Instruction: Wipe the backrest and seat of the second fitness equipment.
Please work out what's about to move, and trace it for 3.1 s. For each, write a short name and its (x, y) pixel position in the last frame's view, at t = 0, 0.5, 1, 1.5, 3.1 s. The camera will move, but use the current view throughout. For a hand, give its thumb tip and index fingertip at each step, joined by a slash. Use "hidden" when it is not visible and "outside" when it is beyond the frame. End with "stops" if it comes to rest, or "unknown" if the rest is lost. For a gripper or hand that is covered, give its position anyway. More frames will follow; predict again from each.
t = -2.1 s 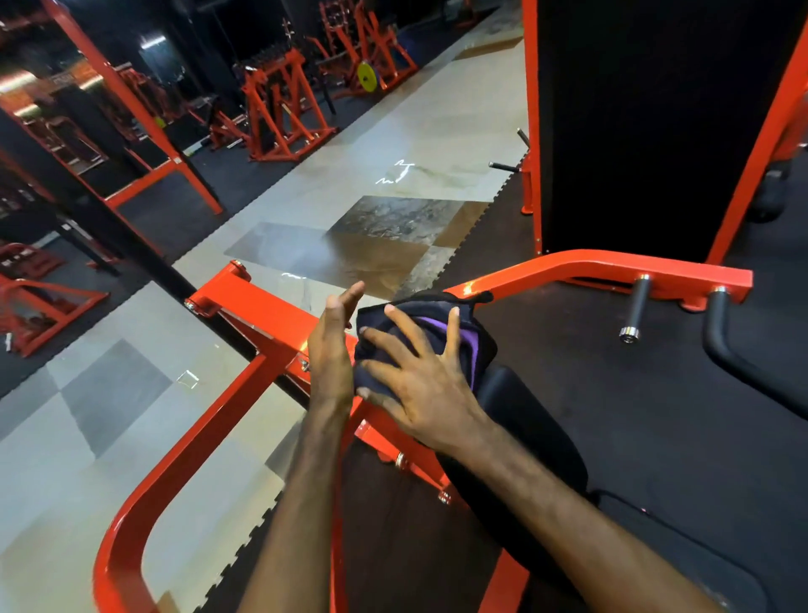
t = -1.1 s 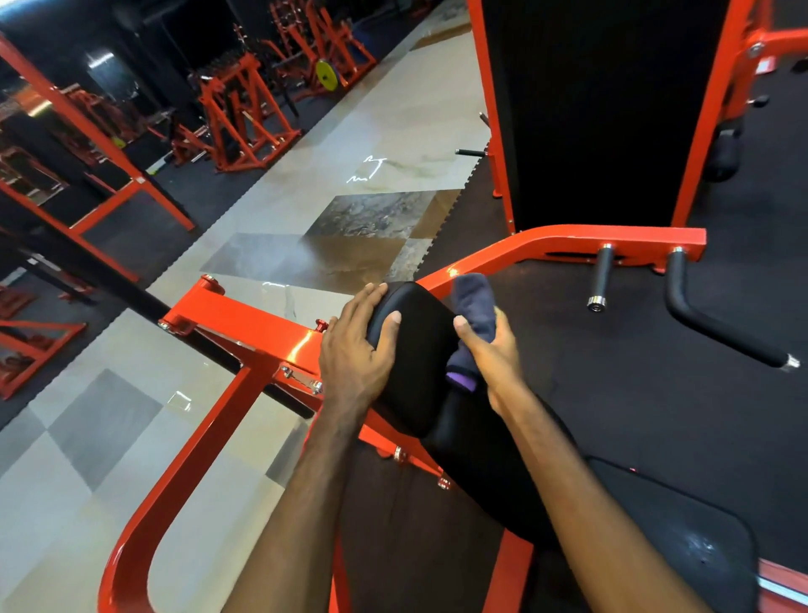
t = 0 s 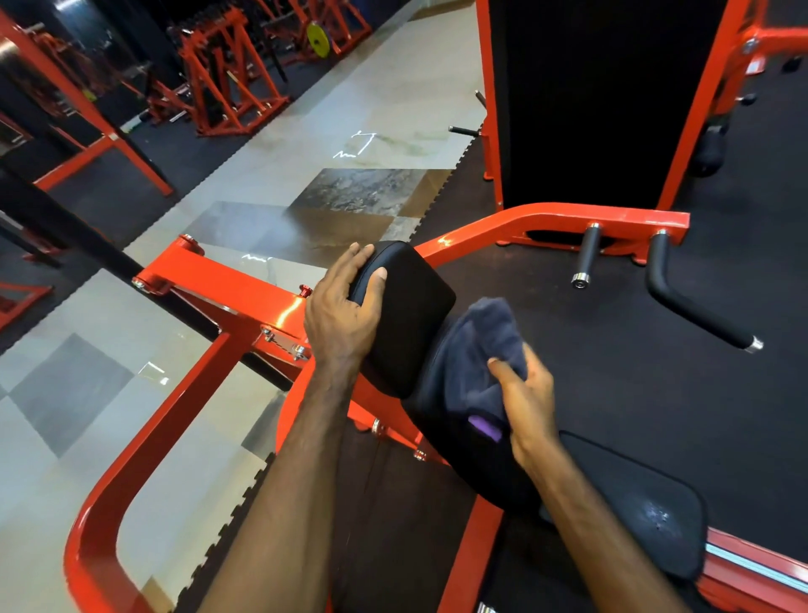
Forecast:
navy and purple cleaning cloth: (477, 360) (447, 344) (455, 352) (458, 379) (481, 398)
left hand: (377, 269)/(366, 246) (359, 274)/(349, 262) (345, 304)/(333, 284) (350, 319)/(328, 296) (406, 372)/(361, 371)
right hand: (489, 361)/(489, 344) (433, 351)/(454, 322) (446, 363)/(461, 325) (455, 391)/(465, 353) (473, 406)/(482, 371)

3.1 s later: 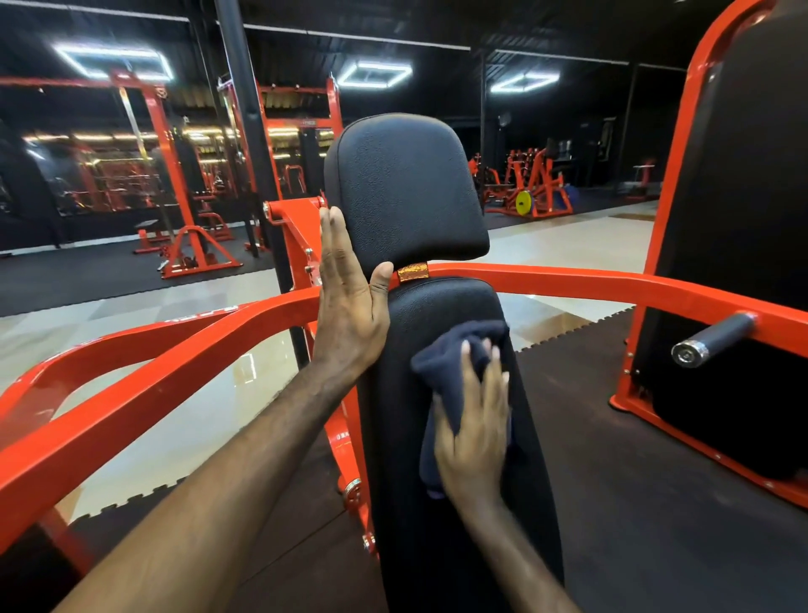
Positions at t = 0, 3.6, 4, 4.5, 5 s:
navy and purple cleaning cloth: (454, 386) (454, 477) (486, 491) (510, 510) (510, 513)
left hand: (377, 260)/(330, 216) (418, 284)/(408, 220) (423, 288)/(428, 244) (424, 287)/(431, 242) (424, 288)/(423, 234)
right hand: (439, 394)/(474, 343) (442, 490)/(470, 441) (474, 490)/(507, 454) (505, 492)/(539, 466) (501, 502)/(530, 477)

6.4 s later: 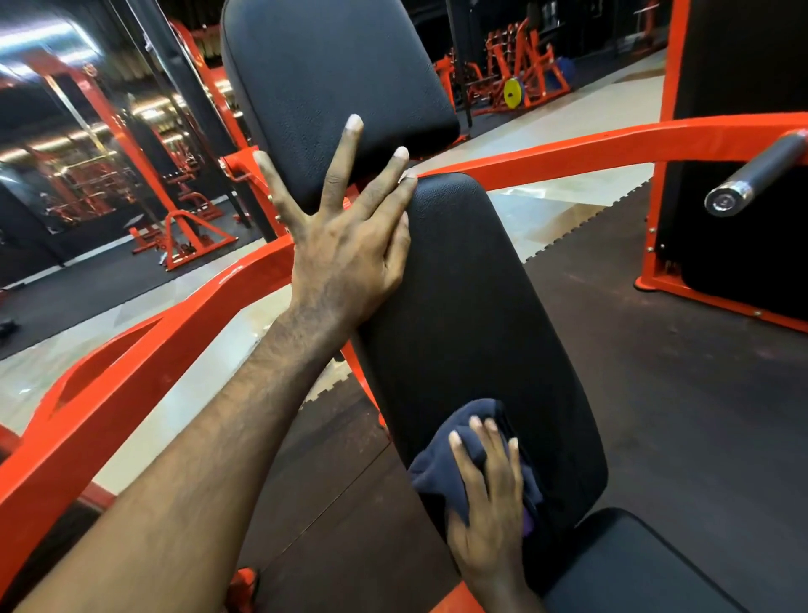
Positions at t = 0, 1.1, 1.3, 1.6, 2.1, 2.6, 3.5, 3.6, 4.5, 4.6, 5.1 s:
navy and purple cleaning cloth: (470, 465) (541, 414) (546, 423) (548, 405) (554, 434) (557, 469) (518, 530) (544, 516) (460, 465) (483, 506) (457, 454)
left hand: (395, 207)/(399, 169) (426, 226)/(436, 183) (427, 232)/(438, 187) (431, 230)/(439, 187) (433, 230)/(439, 187) (433, 235)/(438, 185) (433, 241)/(439, 187) stops
right hand: (461, 482)/(459, 427) (539, 386)/(567, 363) (550, 425)/(573, 399) (550, 384)/(577, 360) (555, 419)/(580, 402) (555, 457)/(583, 439) (525, 513)/(556, 492) (546, 502)/(574, 483) (452, 491)/(469, 450) (473, 525)/(487, 482) (445, 472)/(461, 436)

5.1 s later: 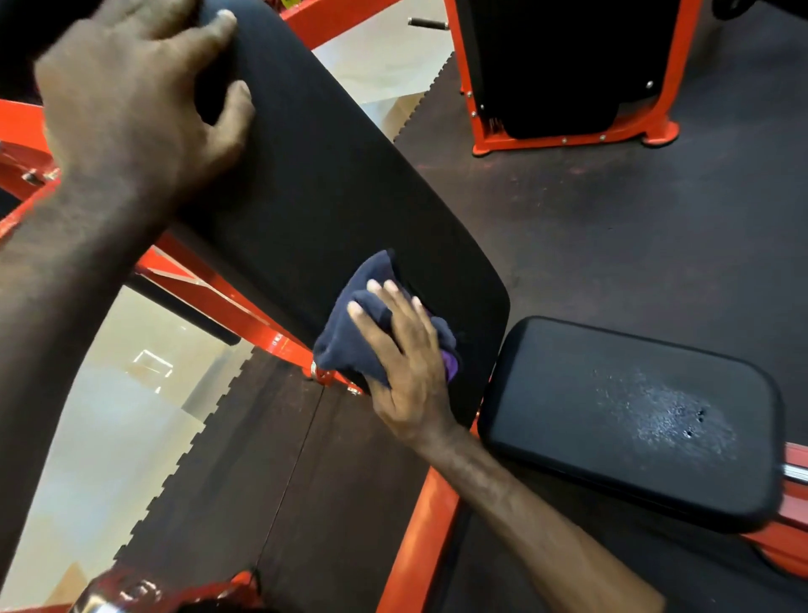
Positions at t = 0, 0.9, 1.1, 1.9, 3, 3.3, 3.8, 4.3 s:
navy and purple cleaning cloth: (376, 326) (493, 309) (500, 281) (463, 224) (307, 56) (266, 36) (247, 50) (213, 72)
left hand: (239, 85)/(211, 18) (236, 76)/(203, 1) (239, 79)/outside (229, 71)/(209, 8) (222, 71)/outside outside outside outside
right hand: (373, 350)/(372, 306) (494, 296)/(506, 288) (500, 255)/(502, 268) (447, 174)/(446, 196) outside/(273, 6) outside outside (87, 160)/(71, 127)

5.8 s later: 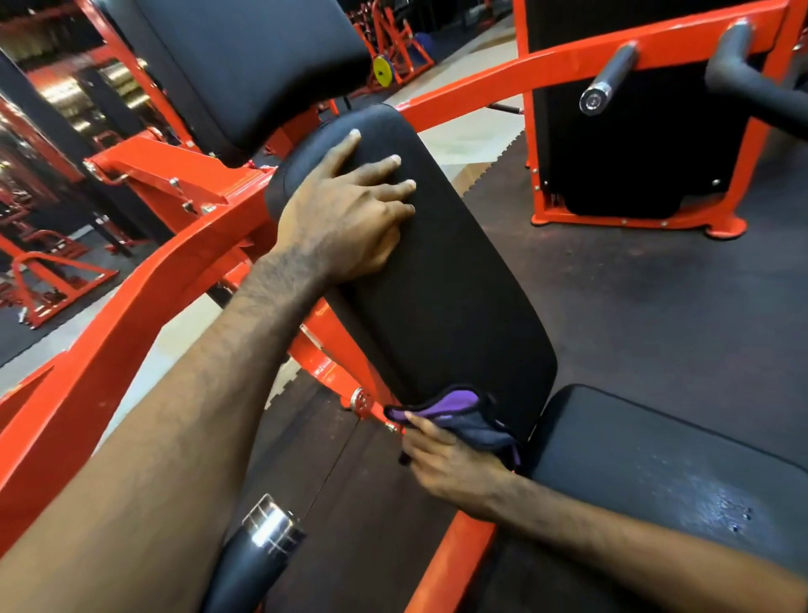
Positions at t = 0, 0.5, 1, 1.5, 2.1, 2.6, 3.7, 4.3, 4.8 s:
navy and purple cleaning cloth: (461, 423) (491, 444) (523, 466) (529, 412) (476, 500) (398, 481) (714, 493) (676, 464) (669, 450)

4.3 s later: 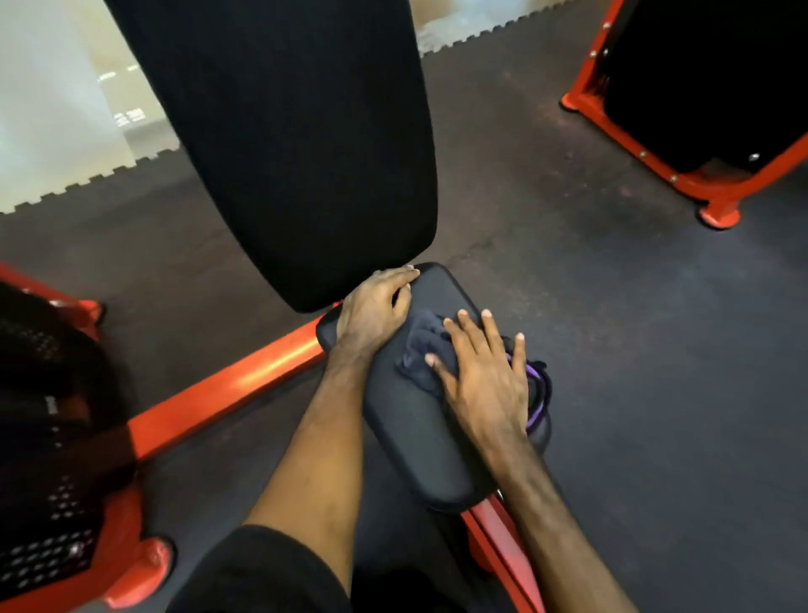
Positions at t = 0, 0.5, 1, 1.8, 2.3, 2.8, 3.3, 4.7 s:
navy and purple cleaning cloth: (461, 367) (465, 354) (470, 345) (465, 326) (448, 297) (429, 295) (420, 301) (454, 457)
left hand: (403, 288)/(415, 271) (378, 319)/(377, 293) (369, 319)/(372, 294) (349, 325)/(358, 301) stops
right hand: (436, 358)/(453, 332) (451, 347)/(468, 321) (458, 333)/(483, 310) (448, 325)/(482, 314) (437, 294)/(460, 276) (410, 287)/(433, 262) (400, 303)/(418, 278) (450, 466)/(438, 415)

